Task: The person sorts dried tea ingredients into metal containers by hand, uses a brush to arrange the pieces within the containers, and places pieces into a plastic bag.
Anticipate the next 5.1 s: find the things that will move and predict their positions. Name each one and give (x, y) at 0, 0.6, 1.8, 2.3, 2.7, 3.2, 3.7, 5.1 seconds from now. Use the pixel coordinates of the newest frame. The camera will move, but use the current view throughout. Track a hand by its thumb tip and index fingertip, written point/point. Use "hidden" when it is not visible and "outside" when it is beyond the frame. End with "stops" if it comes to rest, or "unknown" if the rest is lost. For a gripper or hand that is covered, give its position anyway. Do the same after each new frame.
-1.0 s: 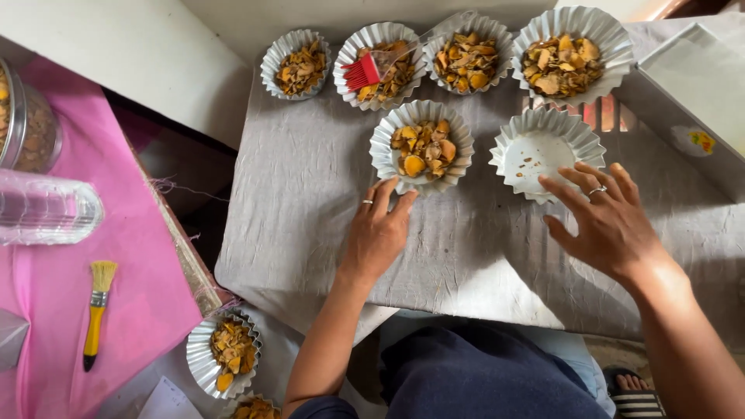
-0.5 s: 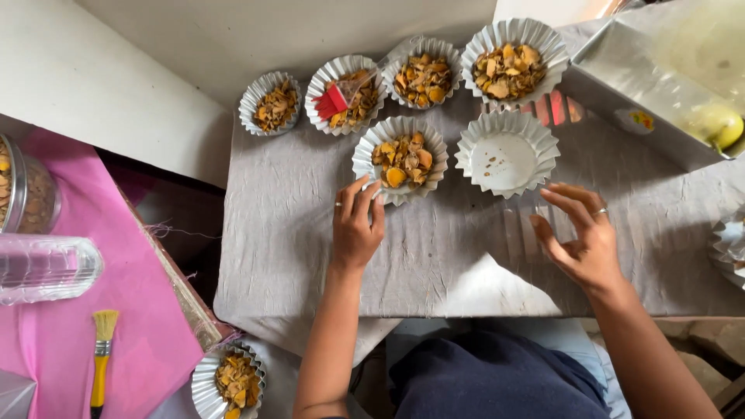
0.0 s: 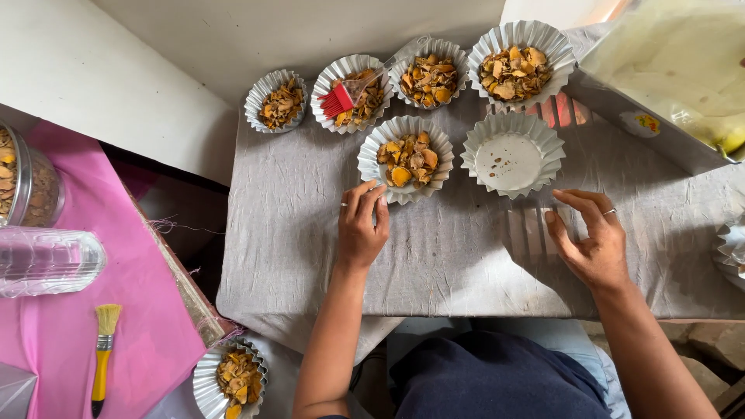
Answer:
red silicone brush with clear handle: (359, 86) (359, 86) (359, 86) (359, 86) (368, 73) (348, 97) (340, 118) (344, 135)
left hand: (380, 198)/(383, 187) (380, 199)/(382, 188) (413, 210)/(410, 187) (369, 100)/(357, 74) (357, 91)/(358, 81) (372, 129)/(371, 124) (384, 139)/(368, 138) (386, 137)/(379, 123)
right hand: (552, 215)/(557, 196) (547, 218)/(555, 193) (489, 211)/(487, 188) (467, 208)/(463, 185) (414, 167)/(411, 148) (421, 161)/(426, 151) (420, 148)/(420, 140) (412, 171)/(415, 149)

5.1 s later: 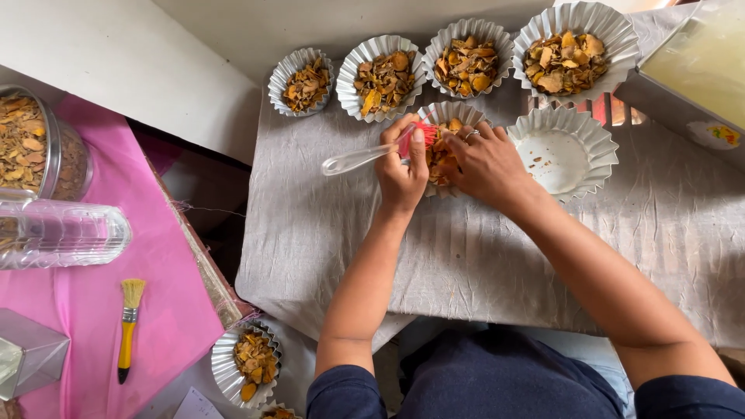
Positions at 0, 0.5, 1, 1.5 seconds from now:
red silicone brush with clear handle: (382, 150) (385, 159) (343, 165) (409, 58)
orange dried tea ingredient piece: hidden (464, 135) (547, 185) (547, 185)
left hand: (418, 131)/(412, 116) (427, 139)/(420, 123) (350, 128)/(348, 110) (388, 75)/(382, 48)
right hand: (441, 167)/(447, 143) (467, 141)/(461, 138) (519, 161)/(532, 154) (516, 148)/(520, 141)

